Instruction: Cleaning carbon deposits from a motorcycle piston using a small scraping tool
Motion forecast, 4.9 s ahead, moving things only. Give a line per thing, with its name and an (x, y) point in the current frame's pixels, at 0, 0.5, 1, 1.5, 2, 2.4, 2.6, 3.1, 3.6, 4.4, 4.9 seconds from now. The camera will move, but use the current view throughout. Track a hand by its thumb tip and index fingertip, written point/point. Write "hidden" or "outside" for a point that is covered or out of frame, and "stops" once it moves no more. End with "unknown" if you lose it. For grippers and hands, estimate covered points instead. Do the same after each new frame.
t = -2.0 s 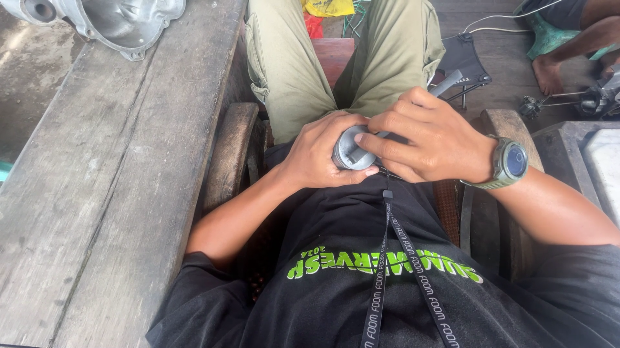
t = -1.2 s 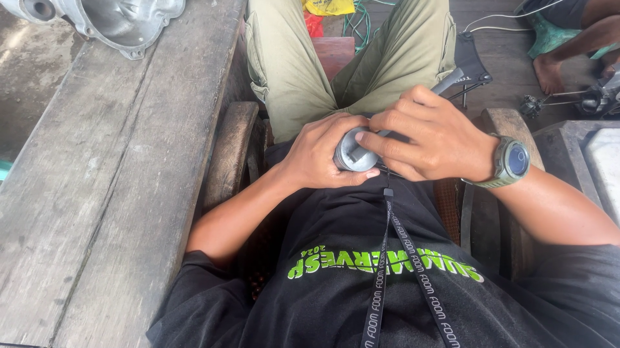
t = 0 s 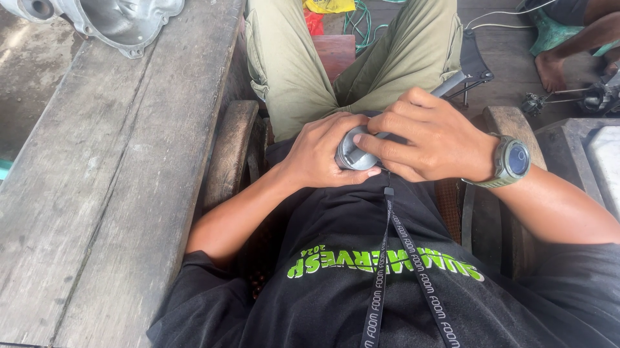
right hand: (376, 145)/(358, 145) (378, 139)/(359, 139) (381, 131)/(361, 130) (381, 136)/(362, 134) (377, 140)/(361, 138) (377, 139)/(360, 137) (374, 146)/(359, 144) (376, 144)/(362, 140) (378, 138)/(362, 135) stops

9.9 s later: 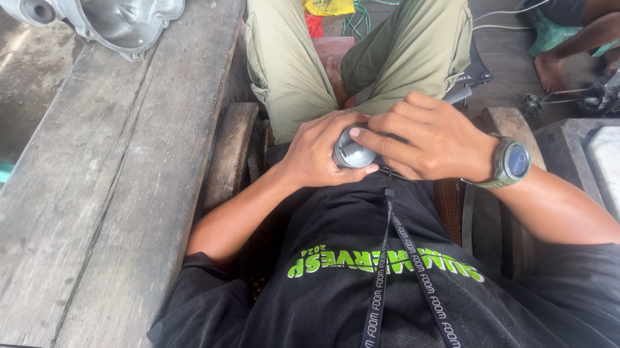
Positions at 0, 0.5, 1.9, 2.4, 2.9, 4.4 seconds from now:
right hand: (379, 140)/(355, 137) (378, 134)/(359, 134) (374, 152)/(352, 137) (373, 156)/(352, 139) stops

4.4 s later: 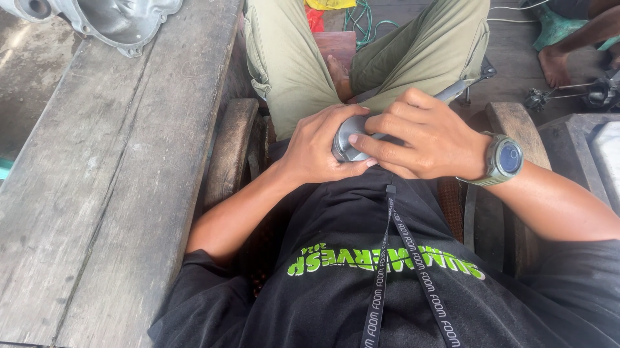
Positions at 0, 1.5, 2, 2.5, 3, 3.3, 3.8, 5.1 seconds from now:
gray-handled scraping brush: (395, 126) (396, 118) (396, 115) (397, 114) (395, 113) (396, 115) (397, 118) (399, 112)
right hand: (371, 155)/(353, 138) (373, 150)/(354, 135) (374, 148)/(355, 132) (376, 137)/(355, 129) (375, 146)/(356, 131) (372, 150)/(356, 134) (373, 156)/(356, 137) (378, 134)/(360, 126)

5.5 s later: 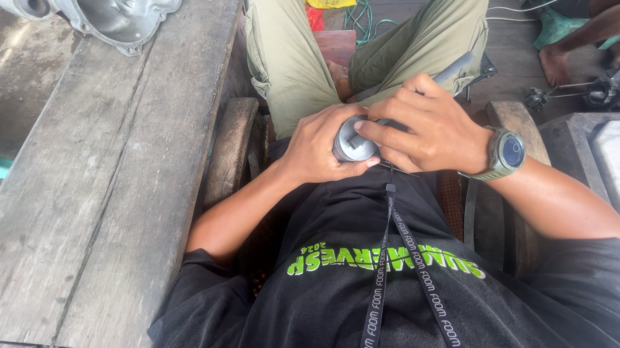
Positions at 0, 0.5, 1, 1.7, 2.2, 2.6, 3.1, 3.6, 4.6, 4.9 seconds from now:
silver motorcycle piston: (355, 140) (355, 139) (355, 140) (352, 144) (352, 144) (354, 141) (354, 140) (354, 139) (387, 40) (391, 104)
gray-handled scraping brush: (399, 111) (398, 112) (398, 113) (395, 123) (396, 124) (398, 116) (399, 114) (398, 114) (417, 89) (423, 82)
left hand: (377, 160)/(364, 113) (378, 159)/(364, 113) (379, 159)/(364, 114) (372, 157)/(366, 118) (372, 158)/(367, 118) (378, 161)/(364, 114) (377, 159)/(365, 112) (377, 159)/(365, 112) (414, 56)/(399, 23) (411, 118)/(402, 68)
right hand: (379, 132)/(362, 125) (378, 135)/(360, 127) (378, 136)/(359, 129) (371, 154)/(354, 143) (372, 155)/(355, 145) (376, 147)/(360, 132) (377, 141)/(359, 129) (375, 141)/(359, 131) unknown

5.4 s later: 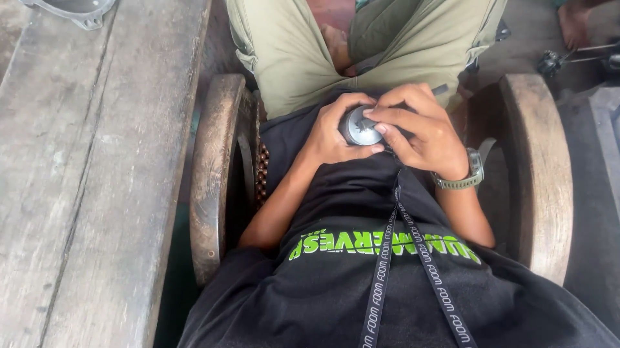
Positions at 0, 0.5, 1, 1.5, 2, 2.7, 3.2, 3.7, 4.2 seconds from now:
left hand: (381, 150)/(371, 102) (381, 151)/(374, 100) (376, 145)/(368, 96) (372, 148)/(369, 95) stops

